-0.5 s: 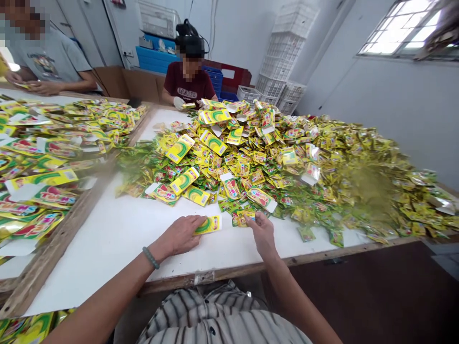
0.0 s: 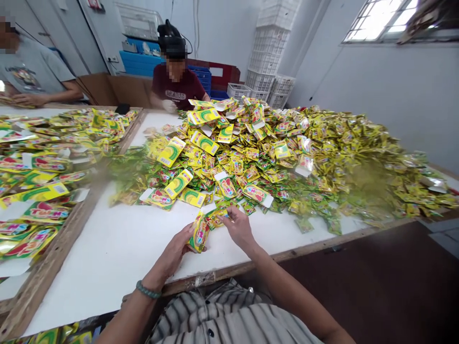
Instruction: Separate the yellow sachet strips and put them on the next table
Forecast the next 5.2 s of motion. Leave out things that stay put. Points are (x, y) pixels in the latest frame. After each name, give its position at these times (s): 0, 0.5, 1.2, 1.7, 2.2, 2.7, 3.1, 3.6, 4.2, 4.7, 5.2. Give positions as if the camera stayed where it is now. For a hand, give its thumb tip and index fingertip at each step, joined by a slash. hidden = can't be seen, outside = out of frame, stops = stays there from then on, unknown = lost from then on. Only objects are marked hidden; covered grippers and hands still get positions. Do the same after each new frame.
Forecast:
yellow carton: (199, 232) (200, 241) (196, 242) (179, 249) hidden hidden hidden hidden hidden hidden hidden
bunch of yellow and green sachets: hidden hidden hidden hidden (210, 207) (207, 230) (207, 234) (201, 228) (198, 224) (206, 222) (216, 219)
left hand: (197, 228)/(203, 221) (200, 238)/(203, 233) (201, 239)/(203, 232) (183, 236)/(187, 233) (150, 215)/(148, 211) (205, 225)/(203, 232) (210, 231)/(204, 236) (197, 223)/(200, 224) (200, 222)/(198, 222) (200, 219)/(198, 217) (184, 193)/(181, 186)
right hand: (220, 215)/(224, 217) (215, 216)/(221, 216) (210, 223)/(208, 224) (191, 231)/(188, 217) (209, 208)/(206, 209) (213, 229)/(209, 218) (210, 225)/(211, 216) (215, 213)/(219, 211) (204, 220)/(212, 222) (205, 222)/(208, 222) (215, 218)/(215, 216)

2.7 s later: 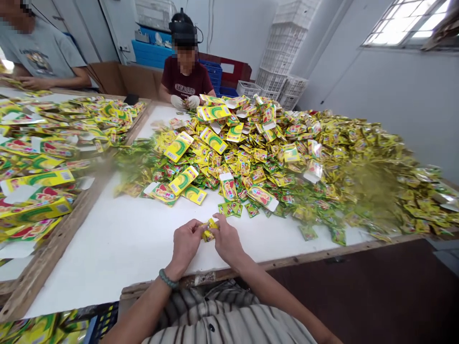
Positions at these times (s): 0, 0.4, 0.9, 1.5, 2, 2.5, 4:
bunch of yellow and green sachets: (209, 229) (209, 234) (203, 226) (201, 223) (209, 221) (219, 219) (214, 221)
yellow carton: (184, 180) (184, 180) (184, 180) (184, 180) (184, 180) (186, 180) (201, 237)
left hand: (208, 225)/(205, 231) (213, 231)/(206, 236) (200, 222)/(202, 223) (204, 222)/(201, 220) (204, 218)/(201, 215) (188, 189)/(186, 182) (202, 226)/(204, 223)
right hand: (215, 229)/(212, 218) (213, 225)/(215, 216) (218, 213)/(222, 211) (207, 219)/(215, 221) (208, 222)/(211, 221) (218, 218)/(218, 216) (214, 224)/(212, 222)

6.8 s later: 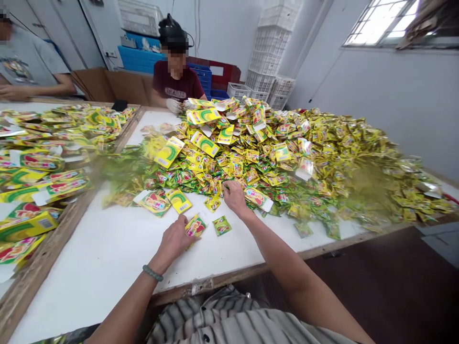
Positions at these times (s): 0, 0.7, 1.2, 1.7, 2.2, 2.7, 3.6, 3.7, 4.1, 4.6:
yellow carton: (194, 227) (187, 241) (194, 249) (191, 251) (186, 254) (189, 258) (188, 256) (188, 256) (186, 260) (187, 256)
green sachet: (222, 226) (222, 226) (220, 227) (219, 229) (218, 230) (206, 238) (200, 239) (200, 239) (196, 242) (198, 239)
yellow sachet: (213, 203) (208, 214) (207, 227) (203, 230) (199, 233) hidden hidden hidden hidden hidden
left hand: (198, 234)/(189, 225) (188, 233)/(185, 233) (193, 241)/(190, 242) (193, 242)/(188, 239) (189, 245)/(186, 240) (194, 244)/(193, 240) (194, 246)/(192, 236) (194, 247)/(192, 236) (192, 247)/(192, 236) (190, 244)/(190, 233)
right hand: (225, 188)/(220, 185) (218, 205)/(212, 202) (202, 231)/(202, 229) (222, 227)/(227, 225) (223, 224)/(222, 219) (205, 235)/(201, 225) (204, 234)/(209, 228) (203, 235)/(208, 231) (200, 241)/(201, 240) (202, 235)/(203, 231)

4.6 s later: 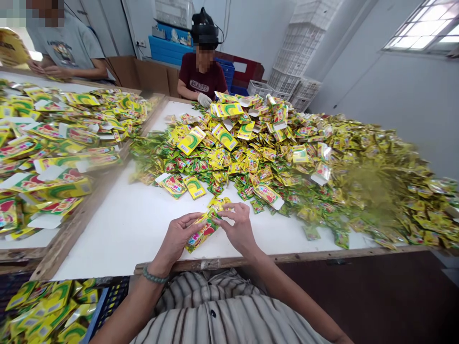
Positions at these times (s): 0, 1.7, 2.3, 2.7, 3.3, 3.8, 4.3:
yellow carton: (194, 187) (194, 187) (194, 187) (194, 187) (192, 193) (209, 214) (210, 216)
bunch of yellow and green sachets: hidden (225, 197) (216, 208) (222, 200) (223, 196) (224, 201) (222, 203)
left hand: (205, 224)/(204, 216) (217, 200)/(209, 199) (218, 203)/(212, 201) (207, 188)/(202, 192) (194, 196)/(191, 187) (212, 205)/(207, 205) (215, 209)/(210, 208)
right hand: (215, 219)/(215, 216) (232, 192)/(230, 193) (216, 205)/(216, 203) (219, 200)/(220, 197) (223, 196)/(223, 192) (219, 202)/(219, 198) (218, 206)/(216, 201)

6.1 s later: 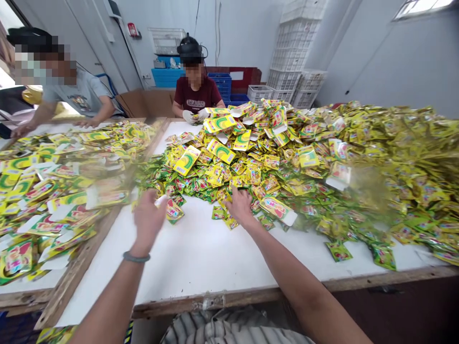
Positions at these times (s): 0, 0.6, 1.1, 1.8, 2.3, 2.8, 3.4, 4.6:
yellow carton: (171, 209) (171, 209) (171, 209) (180, 216) (204, 240) stops
bunch of yellow and green sachets: (223, 208) (223, 213) (213, 226) (221, 214) (221, 218) (219, 222) (216, 226) hidden
right hand: (227, 200)/(229, 190) (229, 209)/(228, 204) (214, 229)/(213, 213) (219, 212)/(218, 211) (217, 219)/(217, 218) unknown

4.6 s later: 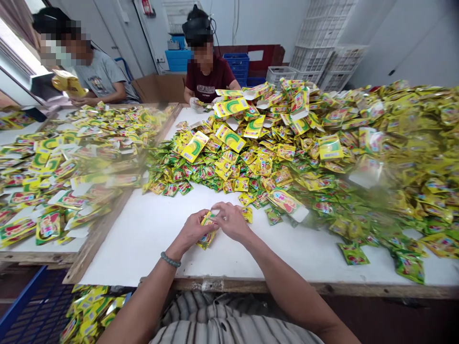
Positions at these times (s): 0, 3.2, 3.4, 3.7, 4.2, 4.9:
yellow sachet: hidden (146, 190) (156, 188) (192, 212) (212, 234) (213, 233)
yellow sachet: (246, 214) (246, 214) (246, 214) (246, 214) (229, 230) (228, 236)
green sachet: hidden hidden hidden (200, 202) (221, 209) (224, 209)
yellow sachet: hidden hidden hidden (246, 198) (246, 198) (246, 217)
left hand: (217, 225)/(215, 220) (117, 160)/(100, 152) (157, 178)/(149, 171) (190, 213)/(187, 198) (207, 225)/(199, 223) (225, 209)/(220, 208)

